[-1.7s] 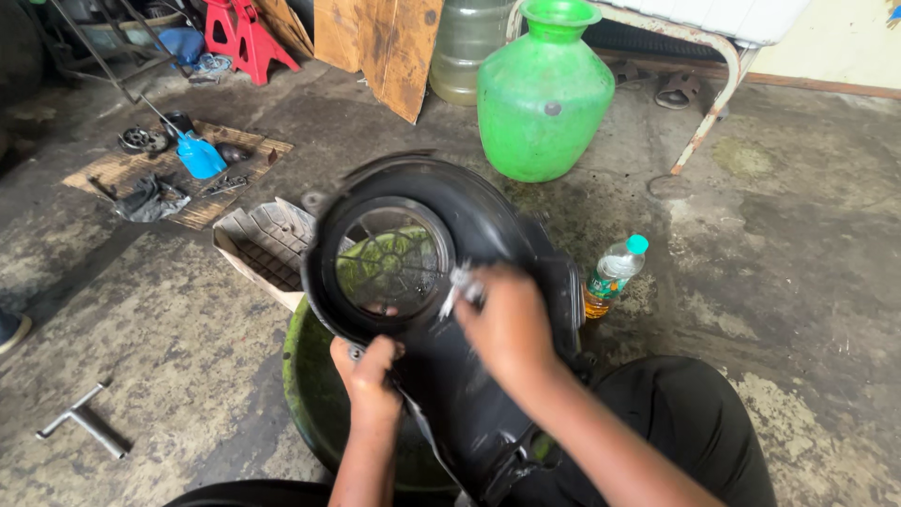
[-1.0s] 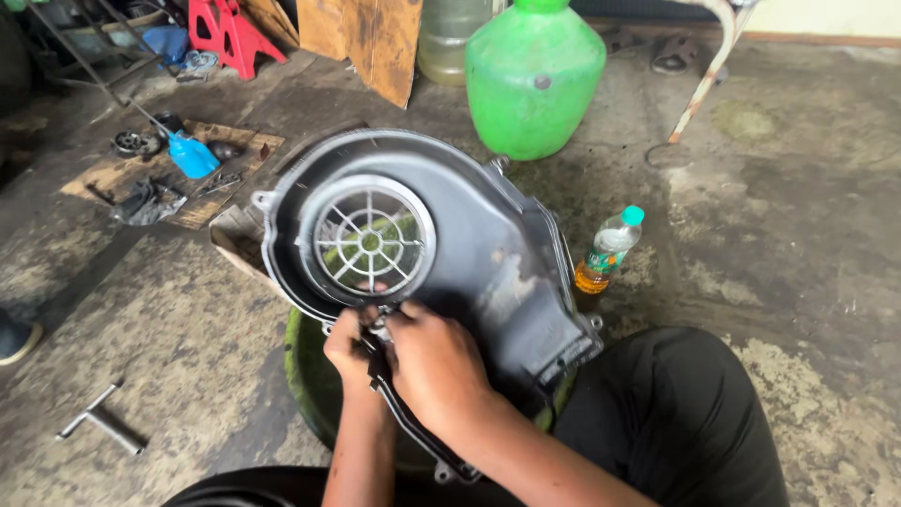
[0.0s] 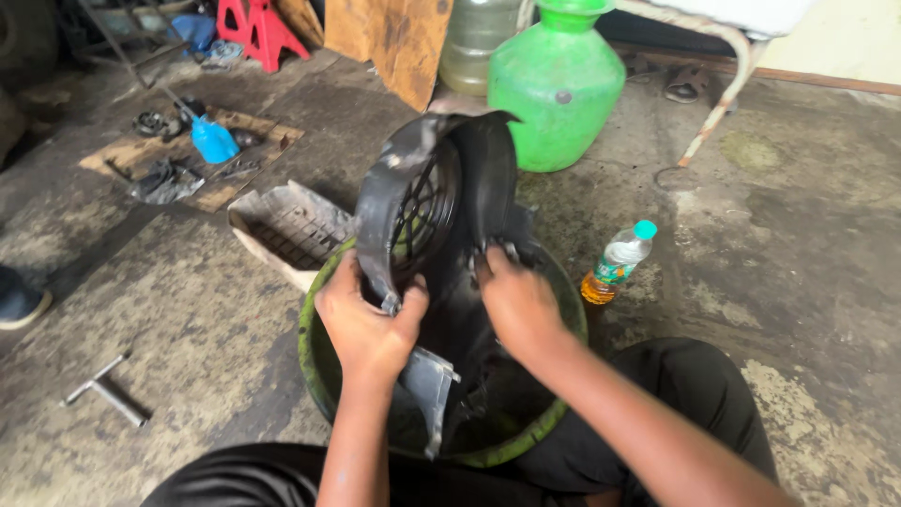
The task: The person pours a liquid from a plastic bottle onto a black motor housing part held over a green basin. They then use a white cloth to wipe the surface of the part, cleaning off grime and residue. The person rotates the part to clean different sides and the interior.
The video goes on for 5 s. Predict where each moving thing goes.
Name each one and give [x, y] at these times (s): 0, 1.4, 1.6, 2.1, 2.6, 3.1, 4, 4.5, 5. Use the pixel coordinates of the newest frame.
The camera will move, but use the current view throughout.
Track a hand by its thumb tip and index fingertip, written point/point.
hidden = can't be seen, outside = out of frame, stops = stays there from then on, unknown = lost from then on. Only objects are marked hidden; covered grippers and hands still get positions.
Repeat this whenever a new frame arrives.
black motor housing cover: [448, 275] [437, 254] [453, 259] [456, 269] [453, 261] [416, 263] [438, 249] [461, 260] [444, 247]
white striped cloth: [490, 258] [513, 242] [532, 271] [543, 246] [515, 247] [472, 205] [516, 250] [513, 221] [508, 242]
left hand: [418, 275]/[393, 260] [408, 287]/[386, 258] [410, 289]/[394, 260] [419, 296]/[406, 268] [419, 294]/[396, 264] [382, 294]/[365, 271] [407, 294]/[390, 269] [432, 298]/[412, 263] [424, 292]/[400, 253]
right hand: [494, 277]/[493, 263] [517, 294]/[504, 256] [540, 317]/[528, 282] [548, 232]/[555, 204] [513, 305]/[506, 275] [482, 225]/[486, 193] [522, 268]/[515, 236] [508, 240]/[513, 208] [511, 247]/[520, 223]

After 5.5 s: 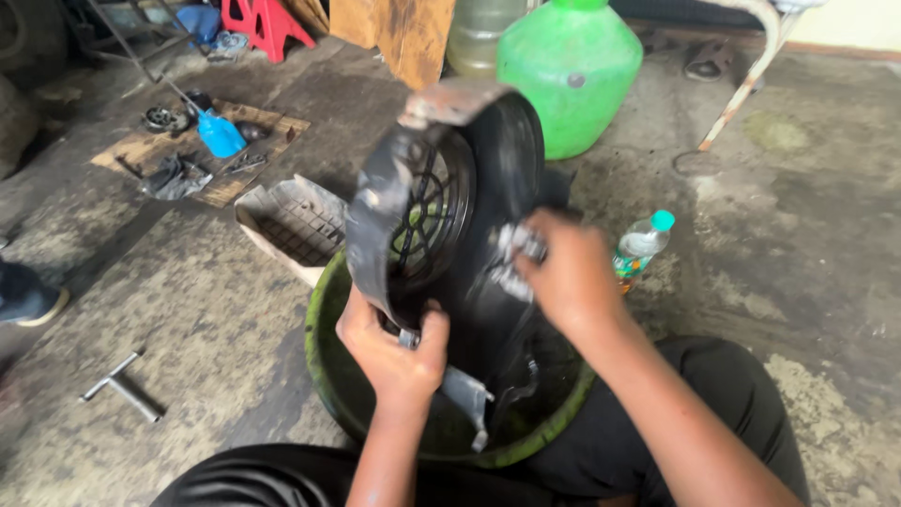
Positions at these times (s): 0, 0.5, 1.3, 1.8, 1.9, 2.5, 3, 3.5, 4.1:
black motor housing cover: [458, 256] [454, 253] [447, 270] [451, 277] [456, 275] [463, 283] [458, 281] [467, 287] [455, 284]
white striped cloth: [515, 258] [526, 202] [493, 252] [498, 264] [498, 196] [507, 290] [555, 185] [567, 210] [522, 199]
left hand: [428, 305]/[402, 263] [426, 301]/[400, 267] [411, 302]/[385, 268] [421, 306]/[395, 271] [426, 306]/[399, 266] [417, 297]/[406, 268] [396, 289]/[390, 264] [427, 296]/[401, 282] [419, 286]/[393, 283]
right hand: [518, 257]/[526, 232] [522, 213]/[530, 186] [507, 265]/[501, 232] [507, 273]/[501, 244] [522, 237]/[508, 196] [533, 321]/[522, 290] [546, 206]/[571, 169] [545, 212]/[577, 180] [554, 281]/[531, 254]

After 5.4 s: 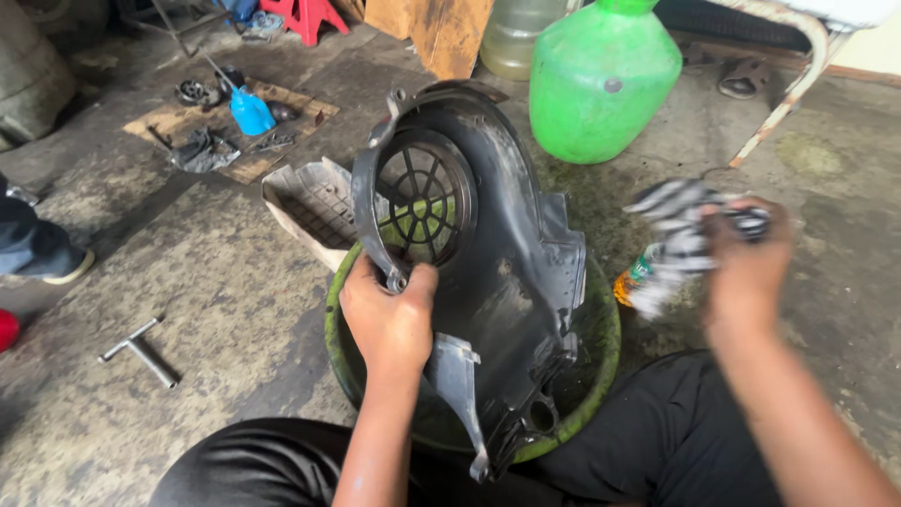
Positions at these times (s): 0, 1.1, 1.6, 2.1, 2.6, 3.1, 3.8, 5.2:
black motor housing cover: [472, 270] [505, 281] [499, 282] [485, 290] [502, 305] [494, 305] [498, 303] [506, 329]
white striped cloth: [683, 237] [587, 250] [600, 257] [565, 261] [545, 187] [530, 179] [509, 168] [460, 216]
left hand: [425, 266]/[407, 257] [461, 282]/[437, 263] [451, 282]/[431, 269] [444, 276]/[420, 261] [460, 287]/[435, 278] [467, 293]/[436, 287] [461, 291]/[433, 279] [432, 281]/[443, 280]
right hand: [706, 206]/[729, 200] [581, 239]/[601, 232] [610, 226]/[607, 227] [595, 282]/[577, 240] [547, 208]/[561, 192] [527, 233]/[520, 222] [530, 204]/[522, 194] [479, 188]/[487, 178]

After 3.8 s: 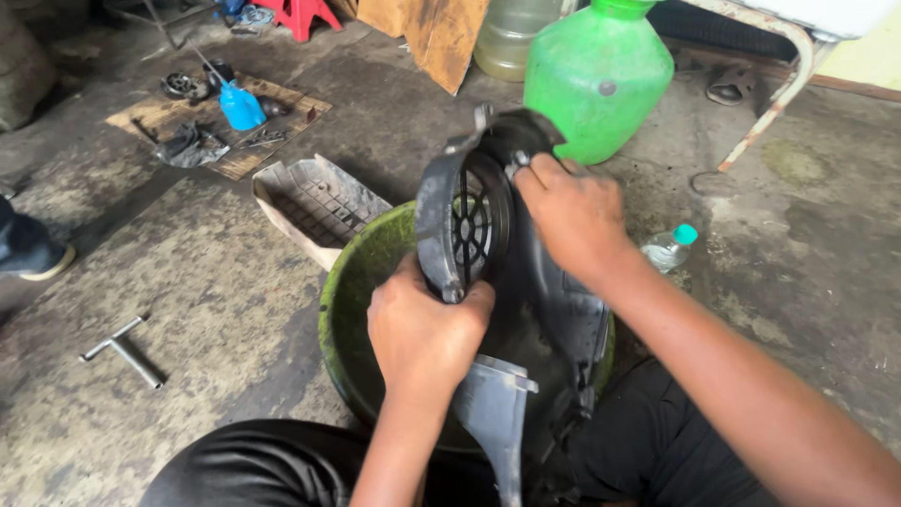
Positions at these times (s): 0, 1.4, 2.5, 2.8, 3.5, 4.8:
black motor housing cover: [510, 299] [513, 325] [532, 331] [526, 331] [547, 338] [512, 310]
white striped cloth: [518, 165] [466, 213] [490, 228] [461, 239] [469, 243] [521, 218]
left hand: [474, 286]/[444, 274] [441, 277]/[451, 276] [471, 288]/[473, 278] [463, 286]/[468, 274] [477, 293]/[478, 292] [421, 256]/[443, 260]
right hand: [539, 201]/[531, 192] [486, 185]/[494, 176] [493, 203]/[481, 175] [471, 220]/[461, 184] [465, 208]/[464, 208] [522, 173]/[523, 181]

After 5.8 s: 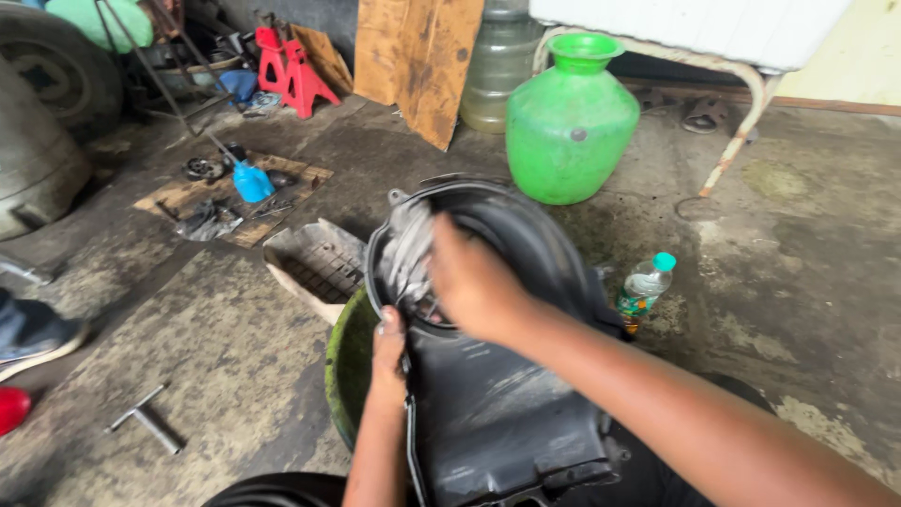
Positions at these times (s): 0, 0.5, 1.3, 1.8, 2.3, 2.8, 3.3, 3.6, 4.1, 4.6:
black motor housing cover: [493, 345] [480, 365] [425, 302] [405, 281] [369, 271] [364, 279] [372, 261] [369, 262] [405, 269] [442, 285]
white striped cloth: [408, 253] [398, 326] [480, 354] [490, 376] [550, 456] [497, 353] [570, 378] [502, 359] [495, 366] [479, 428]
left hand: [388, 300]/[427, 310] [369, 305]/[410, 307] [329, 304]/[360, 293] [332, 313]/[332, 290] [297, 308]/[321, 295] [299, 318]/[317, 307] [329, 311]/[325, 295] [332, 314]/[329, 302] [373, 312]/[355, 294] [407, 306]/[384, 296]
right hand: [431, 258]/[436, 236] [430, 349]/[432, 329] [501, 392]/[494, 362] [512, 415]/[489, 389] [568, 434]/[578, 422] [495, 415]/[485, 366] [596, 365]/[594, 344] [506, 424]/[490, 379] [501, 377]/[497, 363] [478, 421]/[481, 413]

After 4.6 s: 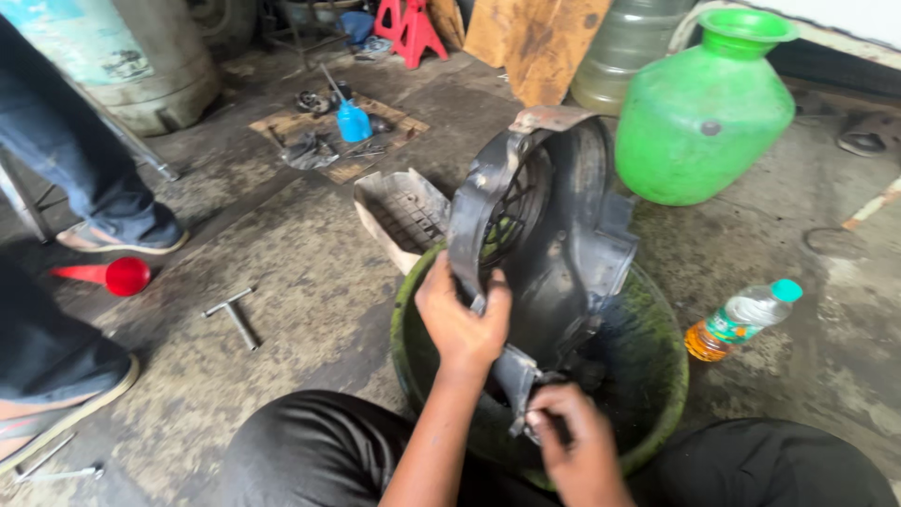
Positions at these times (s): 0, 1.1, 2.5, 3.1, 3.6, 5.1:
black motor housing cover: [538, 261] [521, 266] [527, 254] [514, 255] [495, 246] [519, 247]
white striped cloth: [538, 415] [688, 344] [644, 365] [637, 367] [581, 358] [560, 361]
left hand: [496, 274]/[474, 258] [456, 259]/[462, 250] [457, 261]/[463, 248] [450, 259]/[457, 249] [450, 258]/[450, 249] [481, 260]/[469, 251]
right hand: [538, 409]/[543, 401] [692, 320]/[712, 323] [646, 344]/[637, 338] [648, 346]/[633, 353] [593, 381]/[588, 358] [561, 402]/[547, 385]

